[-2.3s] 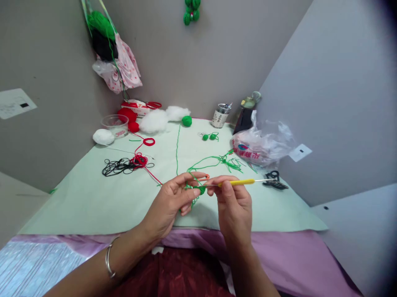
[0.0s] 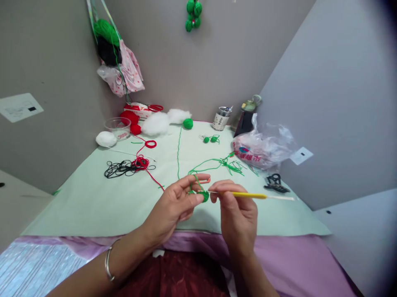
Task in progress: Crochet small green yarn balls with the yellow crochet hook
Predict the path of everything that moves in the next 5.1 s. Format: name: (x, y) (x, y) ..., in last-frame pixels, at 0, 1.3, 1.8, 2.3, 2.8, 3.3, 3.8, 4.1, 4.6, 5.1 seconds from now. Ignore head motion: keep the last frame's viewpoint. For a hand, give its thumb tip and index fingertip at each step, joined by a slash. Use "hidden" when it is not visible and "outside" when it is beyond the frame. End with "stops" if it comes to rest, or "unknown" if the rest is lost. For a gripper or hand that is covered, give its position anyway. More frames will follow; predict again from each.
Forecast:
yellow crochet hook: (248, 196) (246, 191) (230, 227) (243, 204) (239, 192) (248, 192) (243, 192) (220, 224) (218, 182) (144, 131)
small green crochet piece: (204, 196) (201, 194) (198, 194) (205, 195) (206, 195) (201, 194) (204, 194) (200, 191) (192, 186) (120, 146)
left hand: (209, 193)/(209, 177) (205, 193)/(207, 180) (204, 195)/(205, 180) (211, 195)/(210, 176) (207, 192)/(209, 177) (206, 193)/(207, 179) (208, 191)/(209, 176) (208, 190)/(207, 176) (197, 180)/(193, 182) (125, 142)/(113, 144)
right hand: (225, 190)/(217, 190) (226, 188)/(217, 191) (208, 203)/(200, 199) (215, 193)/(208, 191) (220, 186)/(213, 187) (224, 190)/(213, 190) (224, 189)/(213, 189) (207, 197)/(201, 192) (206, 190)/(202, 188) (235, 181)/(233, 177)

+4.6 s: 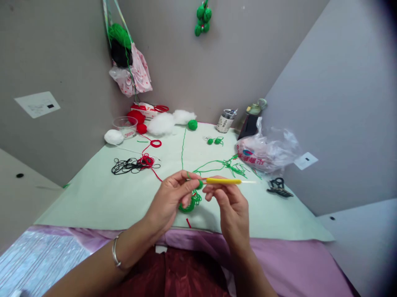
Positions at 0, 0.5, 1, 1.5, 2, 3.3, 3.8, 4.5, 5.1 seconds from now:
yellow crochet hook: (223, 181) (156, 130) (240, 212) (242, 202) (246, 195) (246, 207) (243, 200) (250, 220) (251, 214)
small green crochet piece: (199, 185) (133, 144) (205, 197) (213, 198) (212, 196) (209, 194) (209, 195) (205, 195) (205, 192)
left hand: (204, 179)/(199, 181) (137, 140)/(127, 141) (210, 189)/(207, 192) (220, 196)/(216, 179) (212, 194)/(215, 180) (217, 194)/(214, 177) (213, 193)/(213, 178) (211, 195)/(213, 181) (211, 192)/(211, 179)
right hand: (212, 189)/(208, 187) (240, 182)/(237, 179) (215, 203)/(207, 198) (223, 195)/(214, 190) (232, 190)/(223, 188) (222, 196)/(213, 192) (224, 192)/(217, 191) (220, 207)/(213, 202) (224, 202)/(216, 201)

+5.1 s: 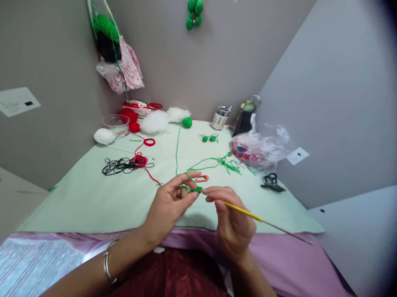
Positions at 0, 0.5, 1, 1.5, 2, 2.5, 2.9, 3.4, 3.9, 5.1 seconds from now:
yellow crochet hook: (243, 211) (248, 200) (246, 194) (235, 218) (247, 193) (240, 186) (248, 197) (246, 212) (213, 223) (239, 212)
small green crochet piece: (197, 190) (197, 189) (200, 195) (204, 195) (199, 188) (203, 193) (199, 193) (199, 190) (199, 189) (195, 191)
right hand: (216, 200)/(207, 199) (221, 192)/(213, 191) (226, 188)/(218, 190) (216, 196)/(207, 190) (225, 187)/(214, 187) (228, 183)/(218, 187) (225, 193)/(213, 194) (218, 196)/(208, 191) (206, 198)/(199, 191) (213, 199)/(204, 195)

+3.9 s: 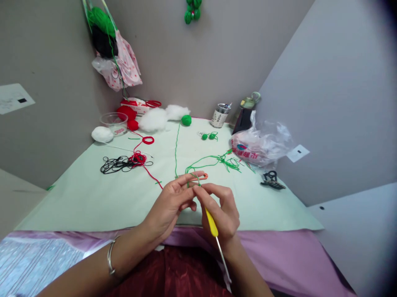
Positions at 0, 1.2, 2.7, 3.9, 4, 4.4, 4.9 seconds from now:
yellow crochet hook: (212, 222) (238, 210) (237, 189) (248, 194) (246, 204) (249, 200) (247, 193)
right hand: (205, 196)/(198, 189) (212, 197)/(202, 194) (216, 184)/(208, 184) (225, 190)/(213, 190) (220, 196)/(208, 193) (220, 191)/(210, 190) (225, 187)/(215, 189)

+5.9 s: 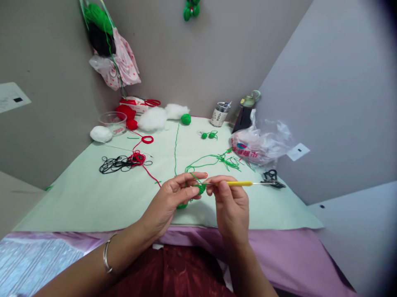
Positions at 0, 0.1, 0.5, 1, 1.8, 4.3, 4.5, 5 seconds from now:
yellow crochet hook: (238, 184) (239, 182) (230, 216) (238, 193) (245, 189) (238, 182) (255, 185) (293, 191)
small green crochet piece: (201, 189) (201, 190) (196, 189) (197, 189) (197, 190) (224, 196) (244, 205) (271, 219)
loose coil of green yarn: (182, 205) (182, 205) (182, 205) (182, 205) (182, 205) (182, 205) (186, 204) (159, 162)
right hand: (220, 181)/(211, 183) (224, 180)/(213, 184) (207, 198)/(198, 193) (216, 185)/(206, 185) (226, 186)/(216, 191) (230, 179)/(220, 185) (250, 185)/(243, 192) (273, 192)/(271, 201)

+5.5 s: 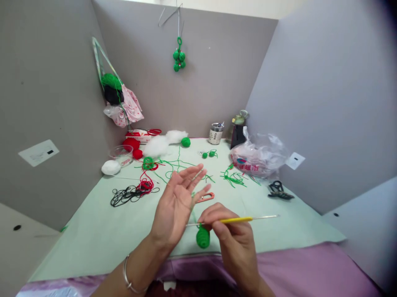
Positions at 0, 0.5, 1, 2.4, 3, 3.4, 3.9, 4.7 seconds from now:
yellow crochet hook: (235, 220) (238, 208) (240, 202) (240, 219) (239, 201) (223, 246) (226, 237) (241, 204)
small green crochet piece: (203, 238) (207, 213) (202, 213) (198, 208) (202, 212) hidden hidden (201, 213)
left hand: (177, 172)/(196, 181) (202, 205)/(211, 193) (205, 212)/(207, 197) (203, 204)/(204, 196) (205, 210)/(206, 197) (207, 210)/(206, 195) (207, 208)/(206, 193) (205, 212)/(206, 198)
right hand: (216, 216)/(207, 220) (219, 204)/(211, 205) (226, 200)/(217, 206) (216, 209)/(207, 206) (225, 201)/(214, 206) (211, 219)/(202, 212) (209, 216)/(201, 210) (223, 203)/(213, 208)

